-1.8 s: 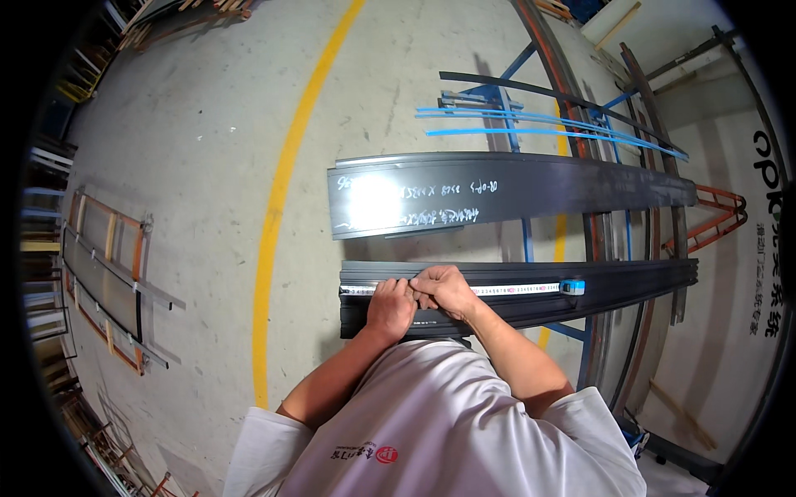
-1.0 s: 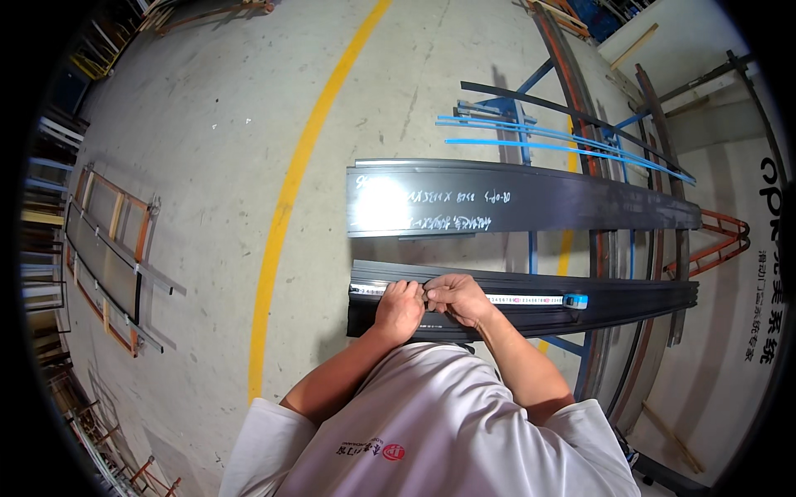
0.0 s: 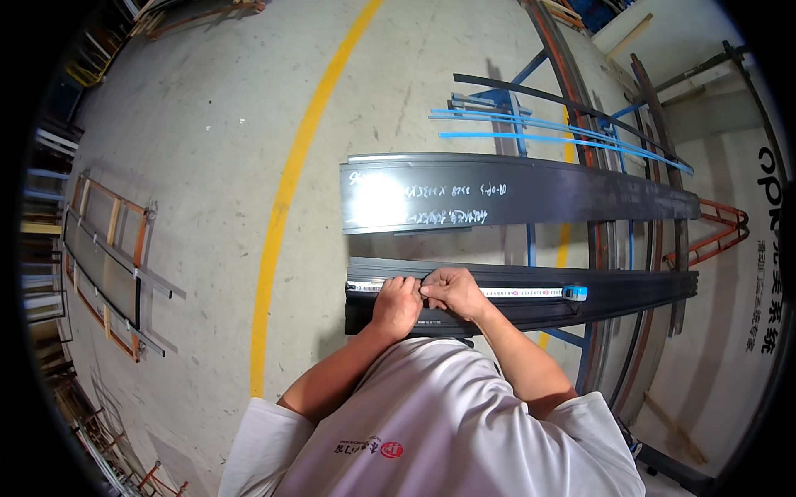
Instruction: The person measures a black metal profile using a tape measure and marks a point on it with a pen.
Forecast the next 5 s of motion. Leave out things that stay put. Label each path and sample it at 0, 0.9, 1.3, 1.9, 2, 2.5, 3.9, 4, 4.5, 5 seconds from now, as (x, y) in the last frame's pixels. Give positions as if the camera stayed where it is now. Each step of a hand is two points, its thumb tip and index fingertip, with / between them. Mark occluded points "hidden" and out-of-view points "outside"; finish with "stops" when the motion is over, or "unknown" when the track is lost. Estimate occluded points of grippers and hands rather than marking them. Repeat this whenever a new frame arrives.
left hand: (417, 297)/(416, 294) (418, 301)/(415, 294) (419, 301)/(416, 294) (417, 301)/(416, 292) (416, 302)/(415, 288) (390, 296)/(392, 280) (409, 301)/(409, 285) stops
right hand: (426, 284)/(424, 290) (425, 287)/(420, 288) (427, 282)/(422, 287) (424, 284)/(425, 291) (425, 279)/(429, 290) (432, 291)/(427, 294) (459, 268)/(461, 263) (461, 267)/(463, 262) (450, 267)/(447, 257) (426, 283)/(426, 281)

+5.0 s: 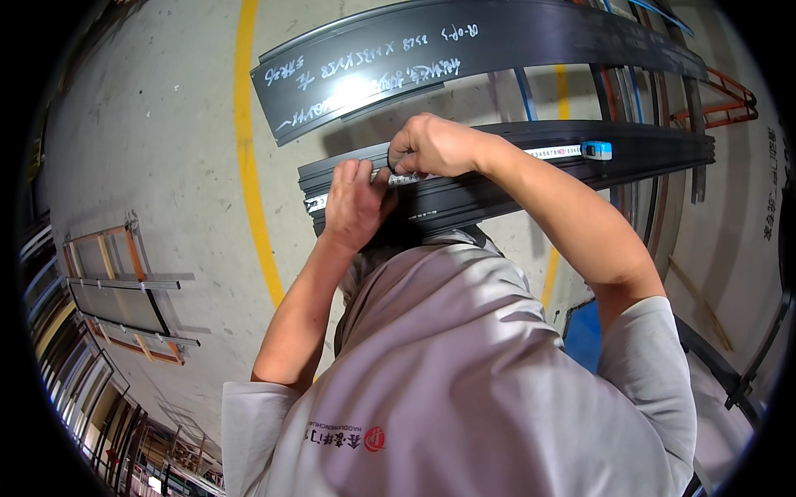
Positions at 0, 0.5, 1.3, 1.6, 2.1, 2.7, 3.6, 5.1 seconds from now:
small dark marking pen: (391, 165) (386, 171) (395, 170) (388, 171) (398, 191) (390, 187) (397, 180) hidden
left hand: (387, 195)/(387, 171) (390, 196)/(387, 175) (277, 122)/(284, 127) (275, 120)/(281, 120) (271, 114)/(280, 121) (372, 186)/(374, 173) (376, 185)/(379, 162) (383, 178)/(372, 163)
right hand: (402, 169)/(402, 166) (396, 169)/(402, 175) (398, 170)/(401, 166) (389, 174)/(392, 174) (401, 192)/(403, 191) (385, 193)/(388, 193) (389, 189)/(395, 187) (403, 172)/(390, 173)

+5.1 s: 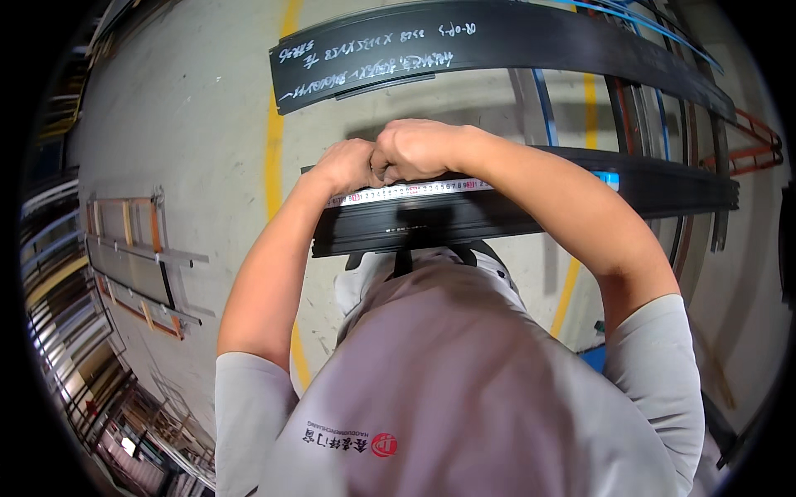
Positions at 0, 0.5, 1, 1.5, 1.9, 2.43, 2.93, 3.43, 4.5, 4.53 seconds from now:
right hand: (394, 179)/(383, 179) (393, 178)/(386, 180) (403, 178)/(395, 180) (396, 178)/(393, 179) (399, 178)/(391, 181) (397, 176)/(403, 177) (399, 177)/(403, 177) (402, 176)/(404, 179) (397, 180)/(393, 183) (400, 182)/(395, 187)

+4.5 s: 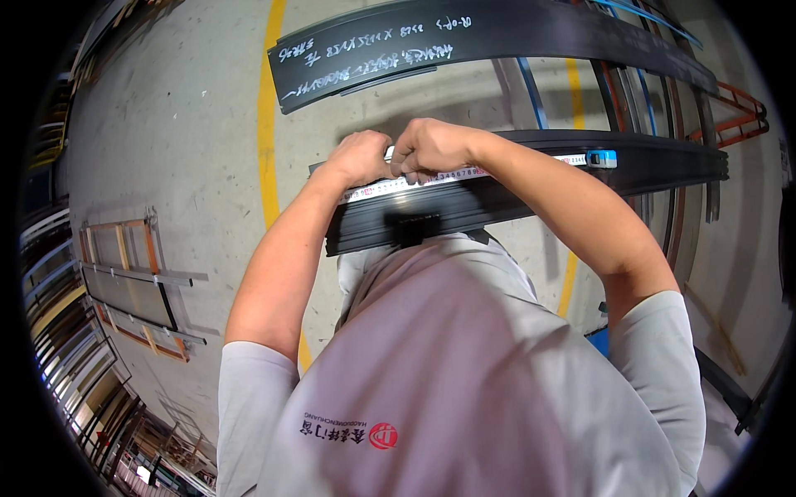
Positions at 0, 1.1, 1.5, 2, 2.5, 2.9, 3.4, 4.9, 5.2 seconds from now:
small dark marking pen: (392, 162) (402, 176) (408, 168) (408, 173) (416, 169) (438, 165) (437, 163) (425, 159) (418, 151)
left hand: (391, 176)/(383, 157) (395, 176)/(382, 161) (395, 177)/(383, 163) (403, 176)/(390, 160) (337, 160)/(327, 143) (327, 210)/(324, 202) stops
right hand: (410, 173)/(405, 178) (412, 167)/(403, 172) (418, 170)/(419, 170) (409, 171)/(423, 179) (416, 177)/(426, 175) (439, 174)/(448, 174) (439, 173)/(447, 171) (428, 168)/(435, 167) (438, 173)/(440, 167)

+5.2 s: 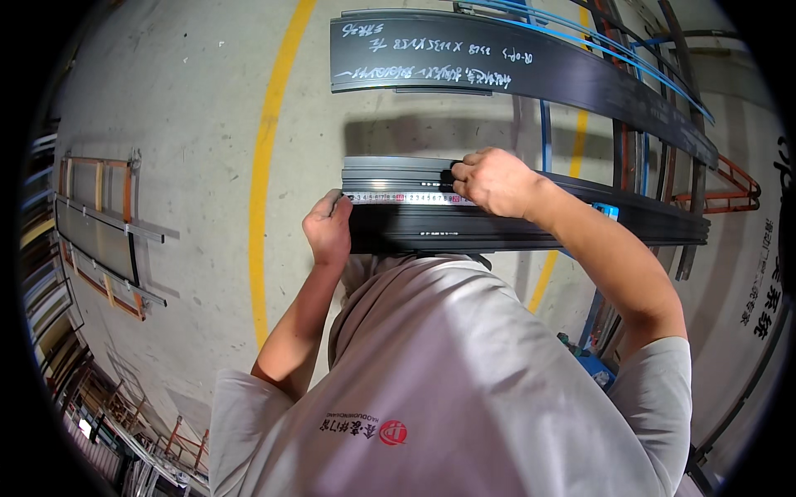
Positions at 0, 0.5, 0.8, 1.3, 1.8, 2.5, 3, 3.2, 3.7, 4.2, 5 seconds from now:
left hand: (344, 199)/(345, 195) (345, 199)/(343, 192) (345, 202)/(341, 193) (344, 200)/(341, 190) (343, 200)/(341, 191) (323, 197)/(319, 189) (326, 194)/(329, 187) (335, 190)/(330, 186) (331, 188)/(327, 184) (330, 188)/(329, 185) (342, 194)/(342, 185)
right hand: (469, 194)/(471, 188) (465, 197)/(461, 191) (465, 183)/(462, 178) (464, 183)/(462, 179) (459, 197)/(455, 190) (430, 204)/(431, 198) (423, 180)/(414, 182) (419, 183)/(421, 191) (417, 176)/(416, 185) (424, 175)/(419, 185) (437, 176)/(429, 182)

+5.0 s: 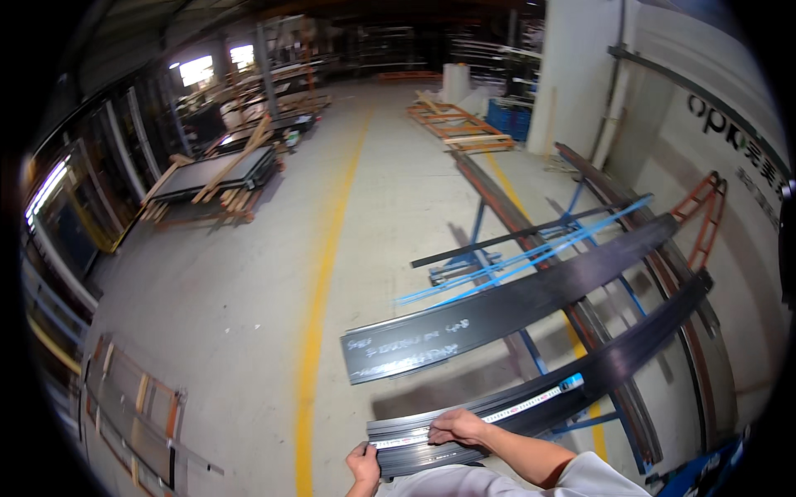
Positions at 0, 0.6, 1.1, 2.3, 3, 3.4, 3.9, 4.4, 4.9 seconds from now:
right hand: (434, 423)/(431, 428) (436, 425)/(435, 427) (433, 427)/(435, 429) (441, 420)/(437, 425) (439, 425)/(434, 427) (438, 430)/(439, 427) (436, 430)/(442, 426) (430, 427)/(442, 428) (424, 403)/(427, 411)

